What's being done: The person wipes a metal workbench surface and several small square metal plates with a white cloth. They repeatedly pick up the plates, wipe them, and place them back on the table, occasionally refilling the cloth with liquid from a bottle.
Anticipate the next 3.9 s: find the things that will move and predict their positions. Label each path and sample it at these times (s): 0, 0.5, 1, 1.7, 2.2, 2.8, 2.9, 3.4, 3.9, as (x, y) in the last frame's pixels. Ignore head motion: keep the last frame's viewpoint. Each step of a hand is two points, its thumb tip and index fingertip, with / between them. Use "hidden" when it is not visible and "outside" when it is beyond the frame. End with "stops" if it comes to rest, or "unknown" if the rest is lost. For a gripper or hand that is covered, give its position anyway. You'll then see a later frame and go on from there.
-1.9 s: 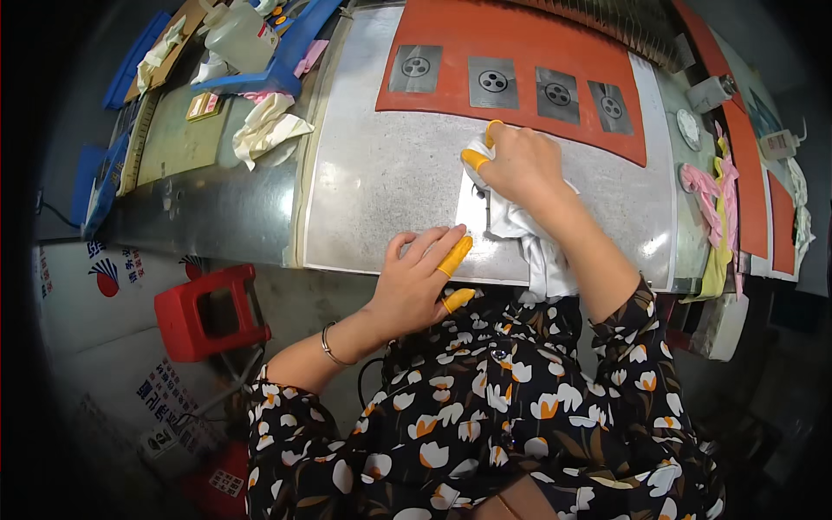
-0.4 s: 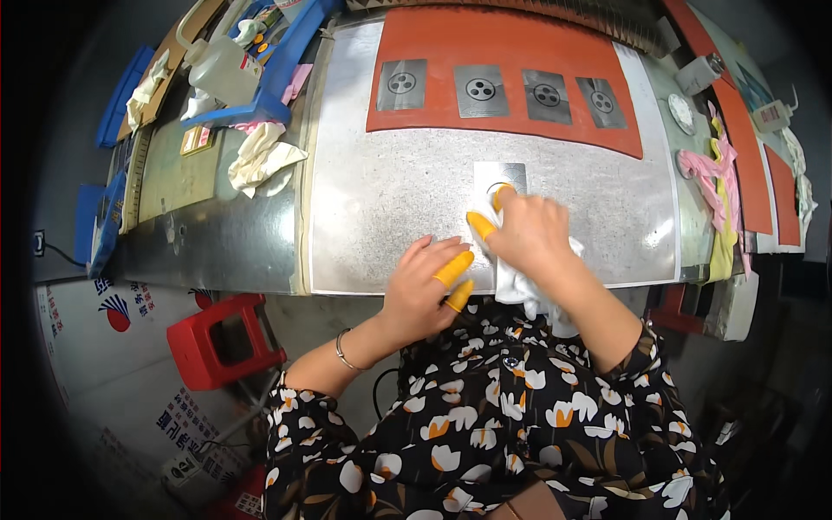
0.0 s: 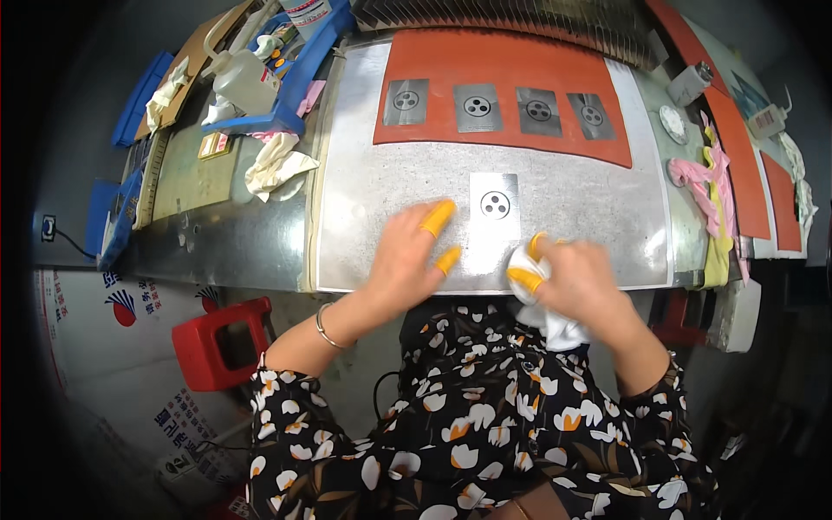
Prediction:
white cloth wrapped around a round pad: (539, 296) (525, 242) (550, 319) (638, 292) (650, 287) (649, 281) (650, 284) (652, 285) (656, 288)
small metal plate: (494, 205) (495, 206) (497, 206) (555, 128) (439, 38) outside outside outside hidden
left hand: (451, 250)/(452, 207) (485, 290)/(483, 251) (498, 246)/(472, 168) (547, 170)/(559, 71) outside (342, 15)/outside (344, 11)/outside outside outside
right hand: (519, 272)/(540, 258) (478, 189)/(496, 174) (522, 298)/(536, 280) (638, 257)/(640, 252) (648, 272)/(645, 266) (670, 255)/(658, 255) (670, 253)/(661, 253) (671, 253)/(663, 258) (678, 252)/(671, 256)

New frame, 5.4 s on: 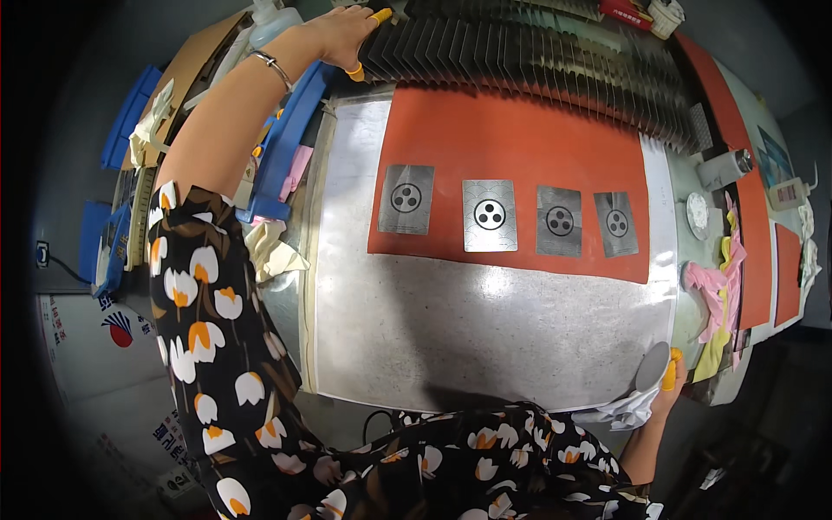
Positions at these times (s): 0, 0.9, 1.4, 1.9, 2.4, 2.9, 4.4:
white cloth wrapped around a round pad: (640, 390) (650, 331) (630, 334) (552, 302) (467, 269) (642, 366) (655, 382)
small metal plate: (559, 221) (559, 221) (559, 221) (559, 221) (559, 221) (568, 222) (582, 303)
left hand: (354, 79)/(385, 13) (579, 325)/(595, 279) (511, 315)/(515, 277) (457, 329)/(468, 289) (361, 309)/(355, 277) (575, 247)/(569, 171) (578, 335)/(608, 270)
right hand: (669, 360)/(660, 358) (636, 251)/(652, 243) (596, 279)/(610, 263) (504, 224)/(521, 207) (381, 173)/(400, 159) (665, 334)/(645, 327) (677, 353)/(666, 351)

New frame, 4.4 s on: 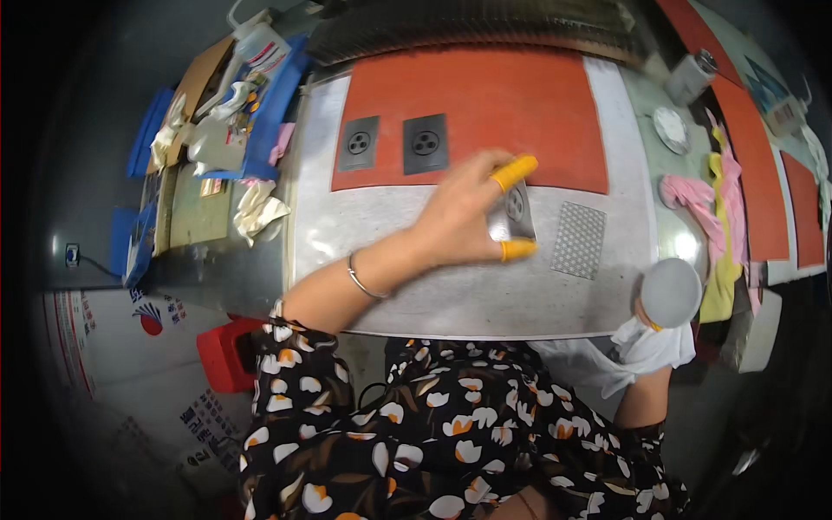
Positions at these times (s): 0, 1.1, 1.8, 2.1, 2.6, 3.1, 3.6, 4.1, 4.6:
white cloth wrapped around a round pad: (657, 325) (660, 332) (624, 317) (511, 299) (607, 433) (677, 447) (637, 445) (626, 401) (614, 377)
small metal plate: (358, 143) (358, 143) (349, 246) (340, 246) stops
small metal plate: (515, 208) (478, 236) stops
left hand: (522, 246)/(533, 167) (370, 267)/(362, 147) (355, 285)/(339, 206) (391, 265)/(406, 257) (595, 371)/(621, 377) (588, 334)/(589, 333) (576, 392)/(623, 413) (580, 358)/(604, 351) (583, 361)/(603, 340)
right hand: (679, 290)/(664, 287) (690, 277)/(676, 264) (652, 264)/(633, 246) (533, 249)/(496, 233) (666, 402)/(643, 397) (766, 458)/(749, 455) (744, 453)/(734, 443) (719, 402)/(707, 402) (670, 387)/(664, 394)

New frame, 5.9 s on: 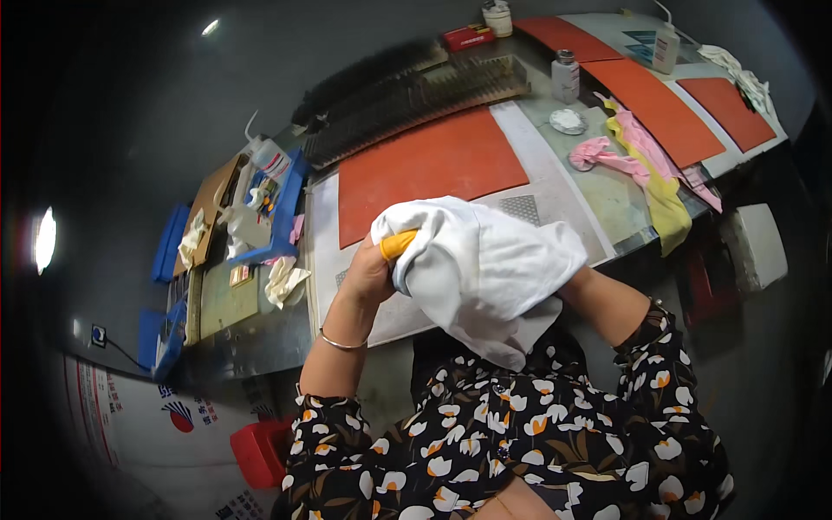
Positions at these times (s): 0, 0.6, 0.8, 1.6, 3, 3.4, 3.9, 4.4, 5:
white cloth wrapped around a round pad: (481, 266) (483, 224) (489, 222) (498, 229) (523, 240) (547, 266) (547, 263) (558, 266) (545, 276)
left hand: (407, 235)/(422, 211) (414, 201)/(424, 201) (431, 218)/(444, 210) (464, 229)/(474, 214) (431, 250)/(385, 179) (551, 281)/(552, 236) (549, 260)/(559, 245) (537, 298)/(554, 274) (505, 260)/(515, 240)
right hand: (487, 251)/(466, 229) (482, 169)/(479, 163) (483, 153)/(480, 149) (493, 199)/(482, 201) (545, 221)/(552, 239) (568, 227)/(556, 228) (583, 277)/(578, 226) (546, 285)/(539, 235) (534, 295)/(529, 261)

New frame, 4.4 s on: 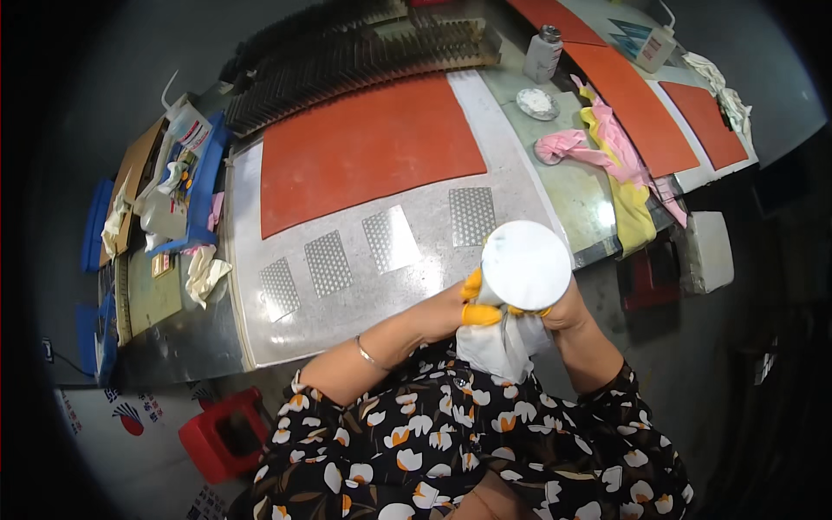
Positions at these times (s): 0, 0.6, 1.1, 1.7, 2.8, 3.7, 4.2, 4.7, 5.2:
white cloth wrapped around a round pad: (520, 283) (504, 296) (472, 283) (503, 312) (473, 295) (476, 284) (359, 322) (249, 193) (204, 183)
small metal plate: (278, 289) (278, 289) (278, 289) (278, 289) (278, 289) (292, 291) (314, 279) stops
left hand: (493, 318)/(511, 286) (462, 280)/(472, 250) (483, 292)/(491, 268) (491, 357)/(502, 316) (413, 282)/(390, 212) (297, 318)/(277, 262) (381, 336)/(336, 261) (327, 277)/(330, 230) (173, 229)/(144, 236)
right hand: (507, 309)/(500, 246) (491, 316)/(487, 277) (508, 336)/(514, 279) (483, 347)/(468, 285) (483, 262)/(473, 250) (484, 251)/(475, 247) (351, 297)/(345, 272) (186, 151)/(196, 113) (178, 140)/(170, 144)

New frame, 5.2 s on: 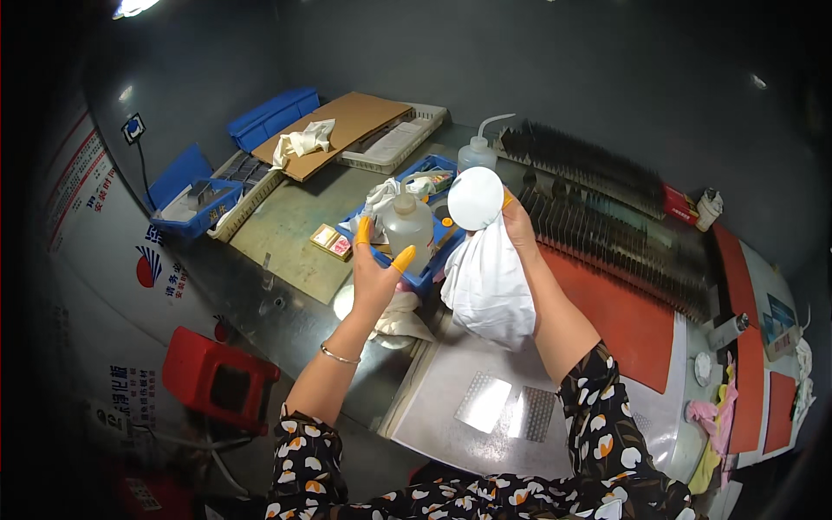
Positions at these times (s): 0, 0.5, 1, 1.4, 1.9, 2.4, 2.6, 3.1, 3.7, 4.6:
white cloth wrapped around a round pad: (484, 253) (471, 241) (471, 234) (472, 234) (489, 265) outside (684, 487) (670, 512) (662, 517) (626, 473)
left hand: (413, 253)/(369, 219) (428, 249)/(400, 224) (426, 247)/(405, 224) (410, 245)/(392, 227) (431, 237)/(424, 218) (697, 421)/(720, 402) (704, 432)/(714, 428) (707, 435)/(710, 432) (633, 451)/(649, 431) (584, 493)/(593, 467)
right hand: (492, 191)/(475, 181) (480, 184)/(463, 169) (474, 177)/(463, 160) (466, 171)/(453, 155) (516, 188)/(510, 180) (727, 492)/(725, 486) (704, 459)/(715, 456) (679, 477)/(687, 476) (674, 490)/(681, 483) (627, 422)/(637, 423)

